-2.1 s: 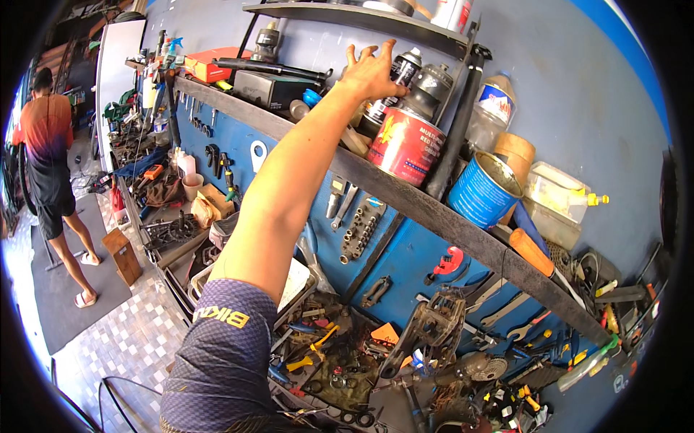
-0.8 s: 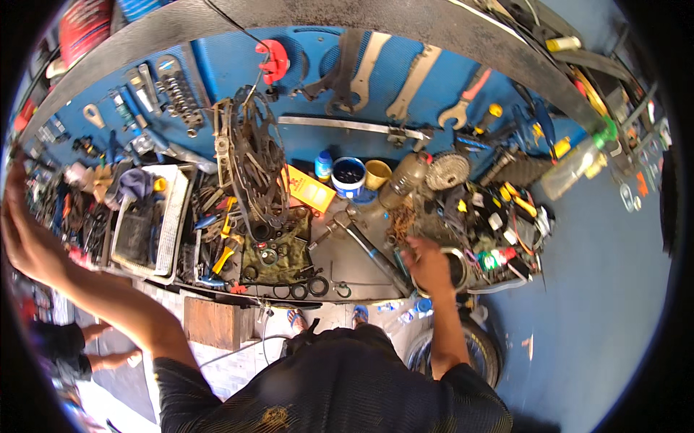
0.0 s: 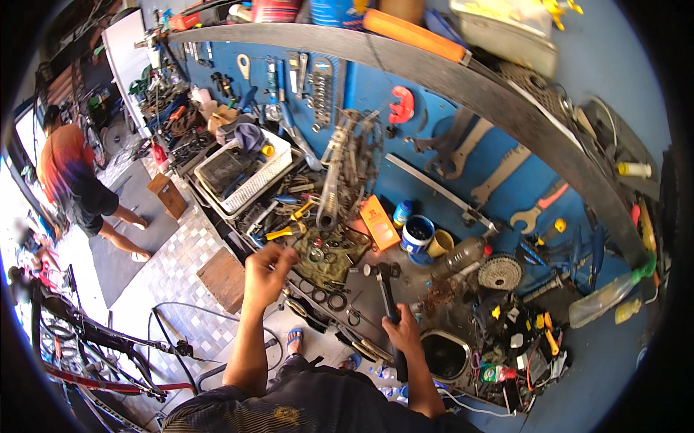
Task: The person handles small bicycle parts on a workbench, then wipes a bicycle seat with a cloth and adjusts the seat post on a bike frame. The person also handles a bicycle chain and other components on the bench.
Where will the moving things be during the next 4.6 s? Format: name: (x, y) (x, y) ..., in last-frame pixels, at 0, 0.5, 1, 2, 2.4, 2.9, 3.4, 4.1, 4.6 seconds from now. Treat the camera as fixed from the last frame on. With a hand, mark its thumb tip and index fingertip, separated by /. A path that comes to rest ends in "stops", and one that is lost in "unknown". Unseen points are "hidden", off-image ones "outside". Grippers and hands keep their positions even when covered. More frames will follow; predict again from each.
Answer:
hammer with black handle: (391, 314) (288, 259) (210, 79) (228, 68) stops
black crank arm with pedal: (332, 184) (332, 184) (332, 184) (332, 184) (332, 184) (334, 173) (331, 169) (254, 128) (304, 191)
left hand: (296, 256)/(295, 259) (268, 227)/(283, 218) (201, 45)/(197, 55) (230, 58)/(218, 51) (307, 158)/(294, 126) (337, 170)/(332, 138) (335, 149)/(334, 125) (277, 75)/(277, 61) (295, 177)/(298, 160)
right hand: (383, 319)/(395, 306) (284, 274)/(276, 259) (290, 275)/(296, 246) (334, 311)/(344, 293) (370, 266)/(382, 244) (332, 218)/(369, 179) (346, 206)/(367, 168) (353, 200)/(370, 174) (388, 246)/(414, 219)

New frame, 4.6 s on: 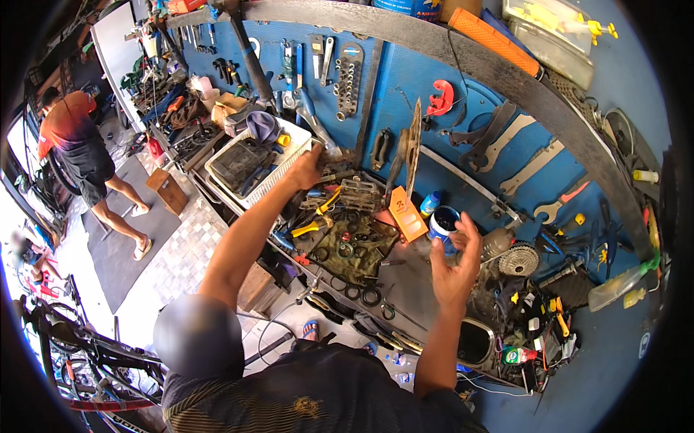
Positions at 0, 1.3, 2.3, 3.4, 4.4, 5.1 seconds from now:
silver toothed chainring: (415, 146) (405, 157) (382, 143) (355, 87) (327, 176) (332, 168)
crank arm with dark chainring: (398, 162) (386, 161) (266, 118) (248, 156) (268, 221) (293, 176)
left hand: (319, 168)/(321, 151) (387, 193)/(379, 165) (257, 124)/(288, 130) (240, 171)/(261, 172) (257, 232)/(267, 238) (325, 170)/(318, 157)
right hand: (438, 243)/(464, 216) (387, 207)/(414, 177) (390, 180)/(386, 171) (424, 132)/(396, 121) (332, 185)/(334, 194) (372, 327)/(374, 320)

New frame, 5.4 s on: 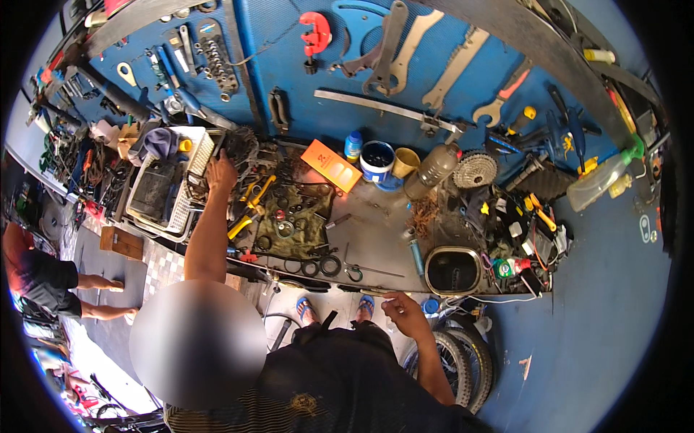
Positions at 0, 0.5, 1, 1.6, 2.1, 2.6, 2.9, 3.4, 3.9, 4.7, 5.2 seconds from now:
short metal tool: (338, 221) (341, 218) (339, 208) hidden hidden (285, 247) (272, 217) (257, 211) hidden hidden hidden
black bearing cup: (330, 265) (330, 265) (330, 265) (330, 265) (330, 265) (320, 269) (325, 235) (306, 223) stops
black spacer ring: (309, 267) (309, 267) (309, 267) (309, 267) (294, 264) (307, 223) (307, 223) hidden hidden hidden hidden
thin black spacer ring: (293, 265) (293, 265) (293, 265) (293, 265) (279, 259) hidden hidden hidden hidden hidden hidden
left hand: (231, 161)/(221, 149) (338, 222)/(335, 215) (332, 215)/(332, 211) (262, 243)/(256, 241) (289, 260)/(291, 249) (290, 253)/(291, 246) (280, 224)/(277, 219) (265, 215)/(265, 212) (271, 223)/(264, 217) (268, 241)/(265, 235) (306, 234)/(306, 224)
right hand: (382, 307)/(384, 297) (383, 281)/(385, 271) (365, 271)/(366, 265) (334, 268)/(333, 260) (315, 260)/(311, 252) (321, 268)/(324, 260) (322, 242)/(328, 234) (328, 260)/(328, 246) (326, 257)/(330, 244) (308, 237)/(307, 225) (380, 265)/(380, 259)

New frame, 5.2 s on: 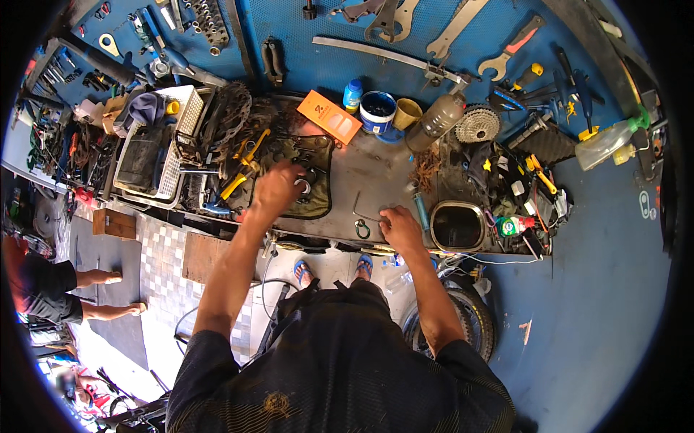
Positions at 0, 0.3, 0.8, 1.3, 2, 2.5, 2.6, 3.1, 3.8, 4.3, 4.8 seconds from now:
long hex key: (367, 215) (372, 208) (368, 201) (331, 171) (283, 159) (295, 143) (301, 160) stops
black bearing cup: (305, 177) (305, 177) (305, 177) hidden hidden hidden hidden hidden hidden (317, 162) (281, 182)
metal clamp ring: (362, 229) (363, 228) (367, 219) (292, 147) hidden hidden hidden hidden hidden hidden hidden
left hand: (304, 189)/(305, 179) (355, 234)/(364, 228) (358, 232)/(362, 227) (297, 175)/(295, 164) (284, 182)/(287, 175) (266, 174)/(260, 168) (268, 179)/(263, 173) (273, 199)/(268, 193) (273, 199)/(266, 194) (306, 166)/(310, 169) (294, 191)/(295, 192)
right hand: (383, 221)/(383, 214) (388, 220)/(391, 216) (384, 215)/(388, 210) (351, 188)/(353, 171) (315, 193)/(320, 183) (321, 198)/(325, 190) (319, 196)/(321, 188) (317, 188)/(318, 181) (313, 167)/(315, 164) (330, 159)/(323, 161) (368, 126)/(379, 112)

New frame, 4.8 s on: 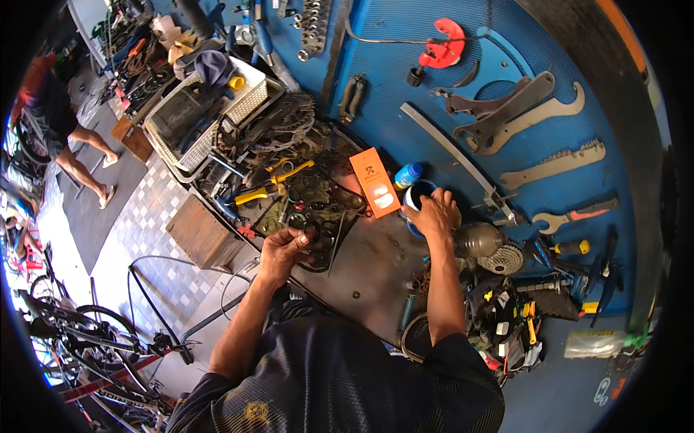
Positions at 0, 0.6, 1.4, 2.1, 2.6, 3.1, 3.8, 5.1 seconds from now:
black bearing cup: (297, 223) (276, 236) (295, 230) (296, 227) (292, 224) (291, 222) (297, 220) (258, 253)
left hand: (305, 238)/(305, 238) (266, 244)/(266, 233) (292, 246)/(292, 211) (292, 245)/(293, 207) (292, 240)/(294, 205) (289, 240)/(288, 207) (281, 218)/(291, 202) (237, 254)/(260, 241)
right hand: (406, 209)/(423, 200) (404, 213)/(424, 208) (335, 244)/(313, 228) (327, 253)/(310, 225) (321, 253)/(300, 224) (360, 224)/(313, 216) (323, 249)/(304, 226) (358, 202)/(352, 185)

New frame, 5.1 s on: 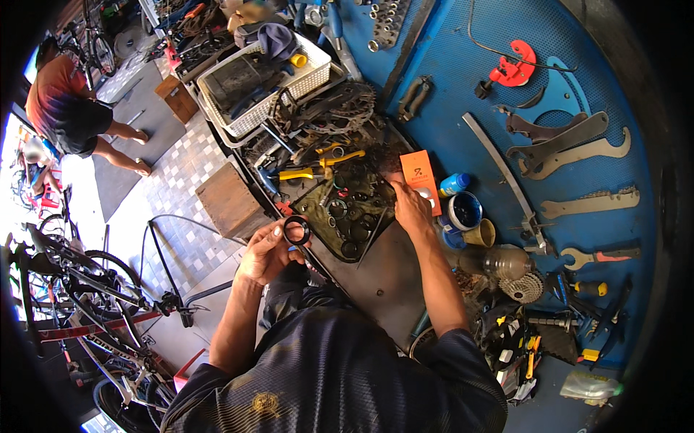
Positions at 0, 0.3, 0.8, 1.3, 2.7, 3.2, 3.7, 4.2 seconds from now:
black bearing cup: (296, 231) (302, 228) (309, 223) (307, 221) (314, 213) (325, 218) (357, 211) (386, 190)
left hand: (275, 228)/(300, 220) (282, 230)/(306, 215) (294, 226)/(308, 206) (300, 229)/(305, 206) (305, 215)/(311, 204) (317, 216)/(314, 218) (328, 221)/(329, 210) (327, 237)/(325, 219)
right hand: (399, 202)/(396, 183) (398, 191)/(400, 175) (314, 215)/(304, 187) (312, 217)/(308, 178) (324, 212)/(338, 189) (332, 220)/(344, 199) (360, 210)/(374, 190) (390, 190)/(400, 175)

